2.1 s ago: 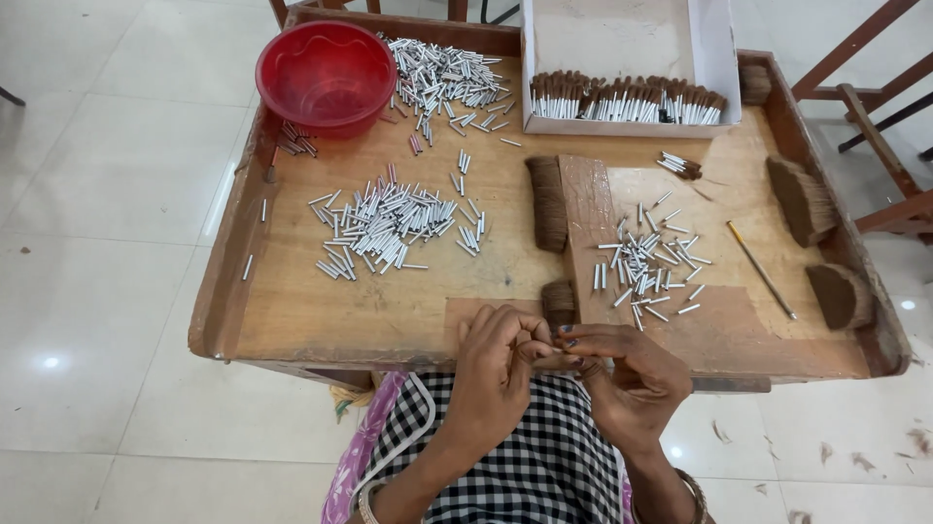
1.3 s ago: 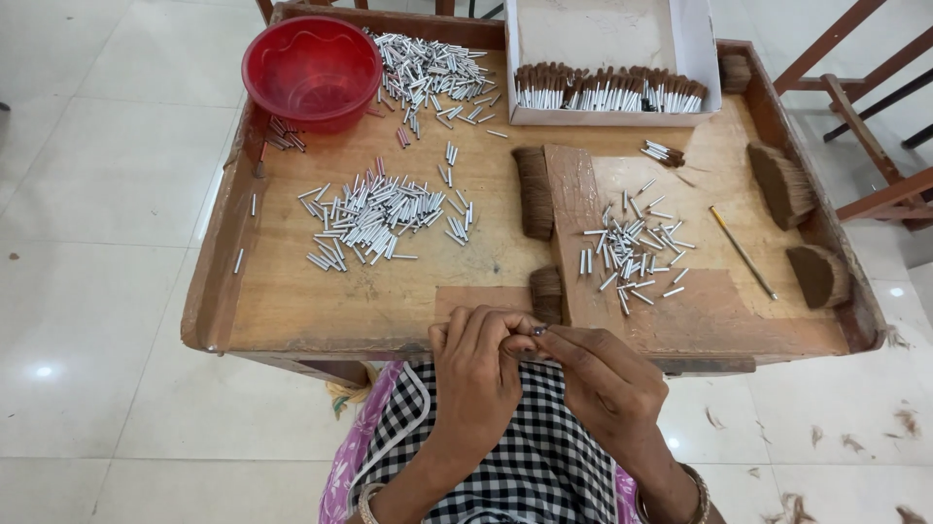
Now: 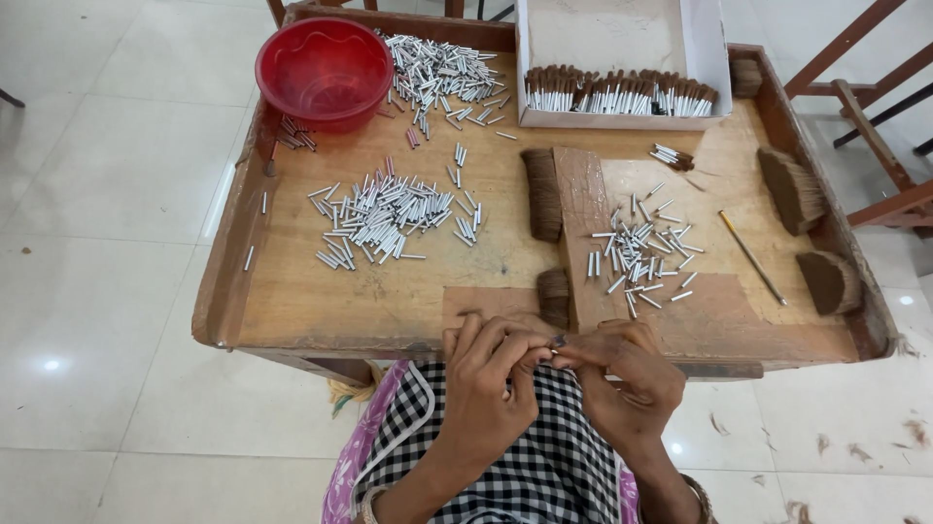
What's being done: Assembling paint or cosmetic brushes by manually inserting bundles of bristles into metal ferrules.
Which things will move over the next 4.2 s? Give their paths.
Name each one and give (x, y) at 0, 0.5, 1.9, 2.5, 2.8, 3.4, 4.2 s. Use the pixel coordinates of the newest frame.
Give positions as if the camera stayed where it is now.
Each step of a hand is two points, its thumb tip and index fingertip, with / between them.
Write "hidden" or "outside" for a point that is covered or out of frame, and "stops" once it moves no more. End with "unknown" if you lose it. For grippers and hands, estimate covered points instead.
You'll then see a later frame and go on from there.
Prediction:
silver metal ferrule: (554, 352) (585, 316) hidden hidden hidden hidden hidden
silver metal ferrule: hidden hidden hidden hidden (509, 321) (536, 345) (542, 348)
tuft of brown bristles: hidden hidden (575, 334) (523, 323) (523, 324) (545, 339) hidden
left hand: (532, 349)/(537, 349) (550, 342)/(553, 325) (566, 334)/(562, 332) (413, 271)/(412, 268) (485, 318)/(490, 318) (517, 340)/(518, 338) (520, 338)/(521, 342)
right hand: (578, 346)/(570, 342) (607, 324)/(598, 312) (606, 337)/(592, 323) (570, 336)/(546, 321) (550, 341)/(542, 332) (575, 347)/(560, 332) (575, 345)/(565, 333)

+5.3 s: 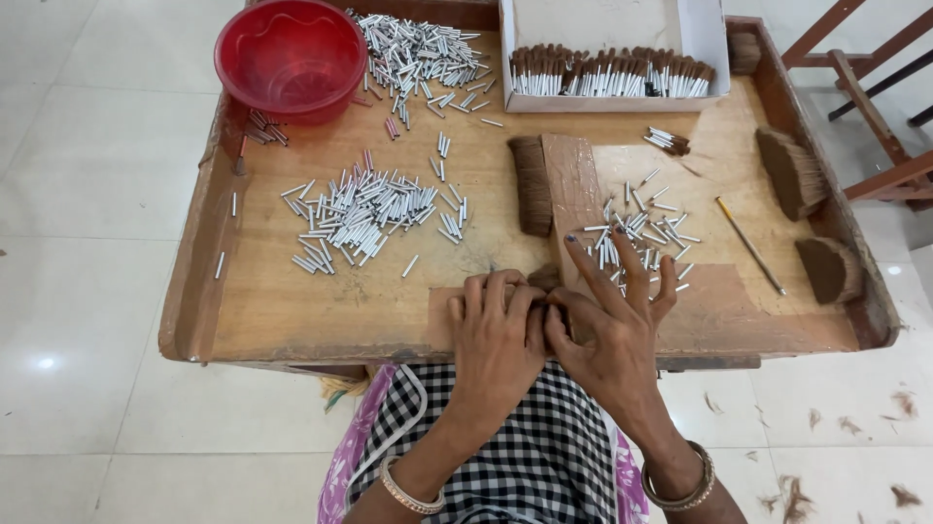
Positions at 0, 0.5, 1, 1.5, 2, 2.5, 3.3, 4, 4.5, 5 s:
silver metal ferrule: (410, 266) (410, 266) (410, 266) (479, 308) (529, 355) (526, 354) (514, 349) (524, 377) hidden hidden
tuft of brown bristles: hidden (565, 337) (527, 357) (508, 337) (538, 359) (523, 351) hidden hidden hidden hidden
left hand: (539, 309)/(533, 294) (554, 334)/(549, 330) (525, 358)/(524, 352) (461, 317)/(462, 312) (512, 354)/(508, 358) (510, 350)/(504, 356) (488, 359)/(498, 354) (495, 386)/(506, 382) (543, 361)/(528, 301) (539, 315)/(532, 301)
right hand: (551, 312)/(551, 303) (575, 357)/(588, 316) (553, 360)/(540, 345) (543, 353)/(533, 346) (573, 361)/(554, 351) (555, 365)/(537, 344) (549, 380)/(551, 364) (545, 382)/(539, 378) (565, 323)/(564, 309) (551, 320)/(554, 309)

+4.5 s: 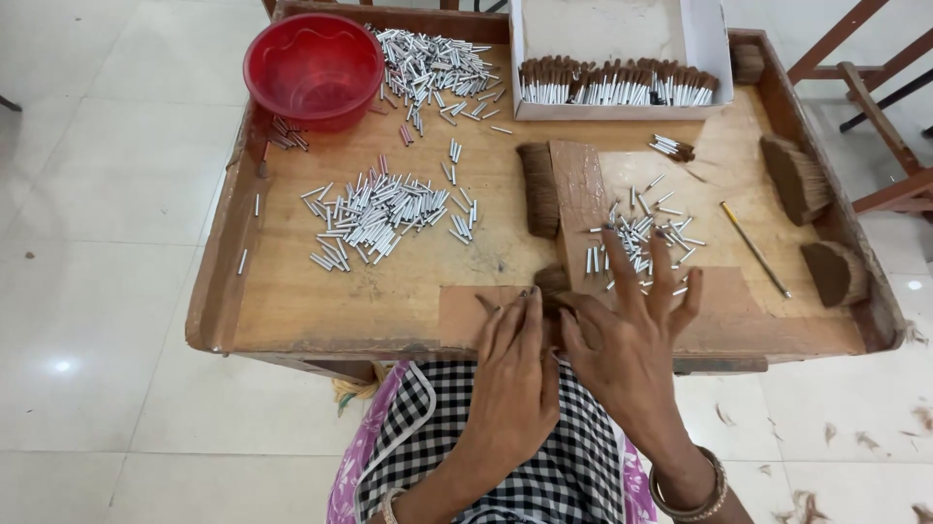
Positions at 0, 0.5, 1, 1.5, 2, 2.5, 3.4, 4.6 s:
silver metal ferrule: hidden hidden hidden hidden (376, 275) (499, 354) (501, 356) (525, 372)
tuft of brown bristles: hidden hidden (565, 332) (546, 347) (509, 339) (509, 343) (506, 353) hidden
left hand: (548, 351)/(532, 293) (543, 308)/(536, 295) (551, 330)/(550, 326) (542, 351)/(541, 345) (365, 282)/(359, 276) (467, 363)/(473, 345) (485, 355)/(487, 346) (497, 367)/(505, 368)
right hand: (567, 314)/(567, 301) (554, 312)/(557, 302) (578, 338)/(584, 309) (572, 353)/(563, 341) (538, 344)/(522, 341) (526, 346)/(526, 343) (544, 365)/(522, 347) (551, 365)/(546, 360)

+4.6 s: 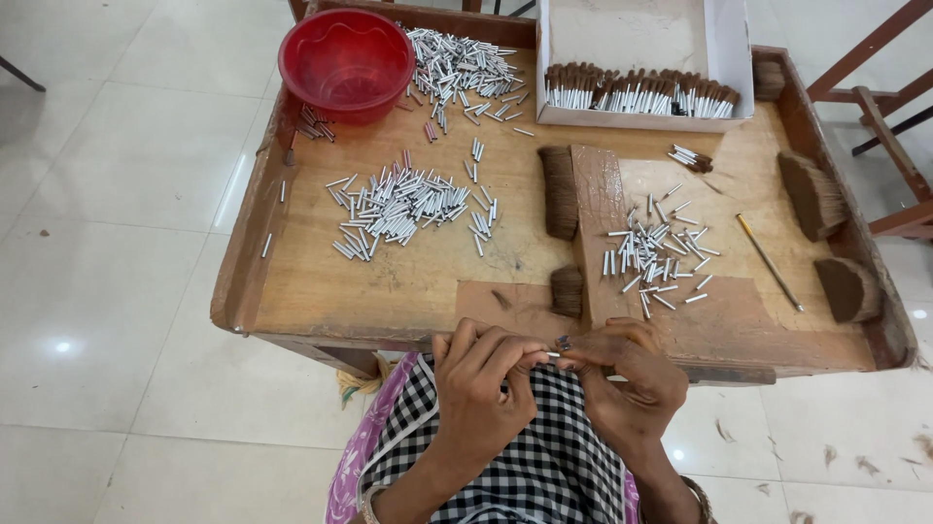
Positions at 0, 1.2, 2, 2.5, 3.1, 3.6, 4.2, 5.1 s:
silver metal ferrule: (553, 354) (585, 343) hidden hidden hidden hidden hidden hidden
silver metal ferrule: hidden hidden hidden hidden hidden (482, 265) (570, 342) (551, 332)
tuft of brown bristles: hidden hidden hidden (590, 318) (570, 336) (548, 322) (579, 336) (557, 327)
left hand: (526, 347)/(535, 348) (550, 347)/(559, 334) (567, 302)/(564, 285) (580, 317)/(573, 313) (565, 340)/(560, 335) (457, 265)/(470, 252) (543, 336)/(554, 333) (523, 335)/(532, 317)
right hand: (577, 350)/(574, 344) (620, 339)/(608, 339) (579, 303)/(582, 296) (604, 331)/(611, 297) (595, 338)/(583, 328) (582, 337)/(567, 330) (599, 340)/(594, 333) (582, 343)/(566, 318)

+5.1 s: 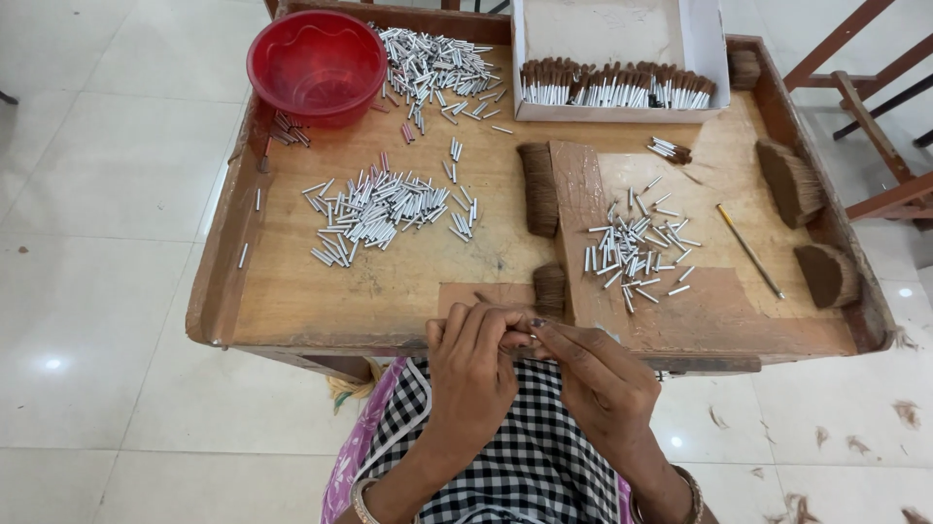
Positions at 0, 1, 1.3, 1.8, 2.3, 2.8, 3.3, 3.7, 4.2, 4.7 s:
silver metal ferrule: hidden hidden hidden hidden hidden (457, 258) (545, 341) (539, 338) (526, 335) (516, 343)
tuft of brown bristles: hidden hidden hidden (577, 310) (556, 329) (537, 318) (552, 335) (549, 334) (530, 330) hidden
left hand: (505, 340)/(512, 322) (542, 302)/(533, 253) (542, 294)/(538, 268) (562, 309)/(559, 304) (552, 333)/(546, 328) (440, 250)/(443, 243) (533, 336)/(528, 334) (510, 337)/(519, 327) (506, 334)/(507, 327) (510, 349)/(509, 337)
right hand: (563, 345)/(545, 321) (560, 286)/(555, 273) (562, 287)/(563, 275) (586, 327)/(589, 285) (586, 336)/(571, 318) (575, 326)/(561, 318) (566, 339)/(568, 334) (583, 340)/(565, 330) (559, 347)/(542, 323) (545, 335)/(531, 337)

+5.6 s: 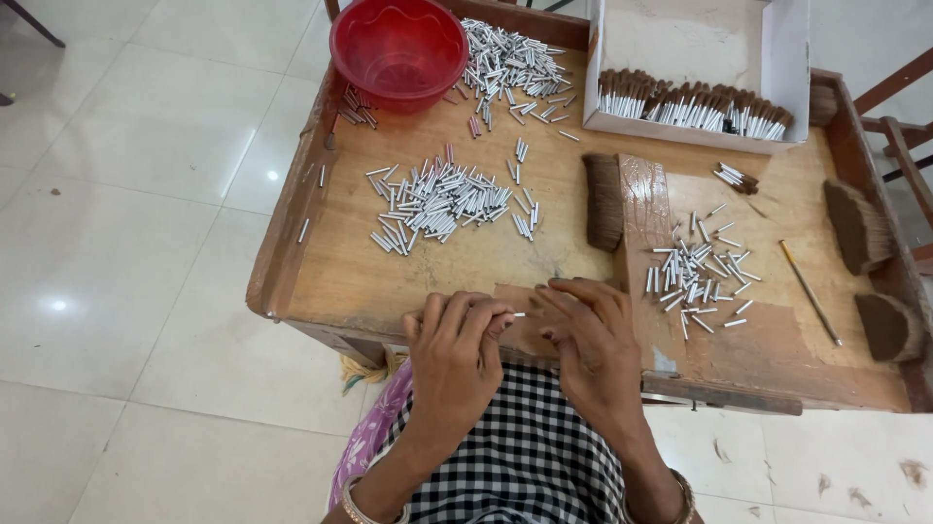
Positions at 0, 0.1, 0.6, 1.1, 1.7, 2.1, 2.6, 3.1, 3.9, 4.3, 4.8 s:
silver metal ferrule: (518, 314) (533, 325) (544, 337) (554, 343) (568, 361) hidden hidden hidden hidden hidden hidden
tuft of brown bristles: hidden hidden hidden hidden hidden hidden hidden hidden (634, 349) (593, 342) (593, 319)
left hand: (505, 315)/(502, 309) (515, 328)/(516, 320) (522, 336)/(528, 336) (531, 339)/(540, 339) (545, 353)/(553, 357) (598, 326)/(593, 273) (592, 285)/(620, 243) (609, 320)/(612, 299) (629, 344)/(621, 342) (581, 348)/(581, 341) (468, 254)/(458, 248)
right hand: (555, 328)/(544, 299) (556, 330)/(548, 309) (562, 344)/(565, 315) (570, 348)/(578, 329) (594, 364)/(588, 351) (684, 322)/(696, 304) (630, 336)/(634, 310) (623, 326)/(625, 311) (653, 356)/(647, 338) (617, 342)/(605, 334) (624, 352)/(613, 319)

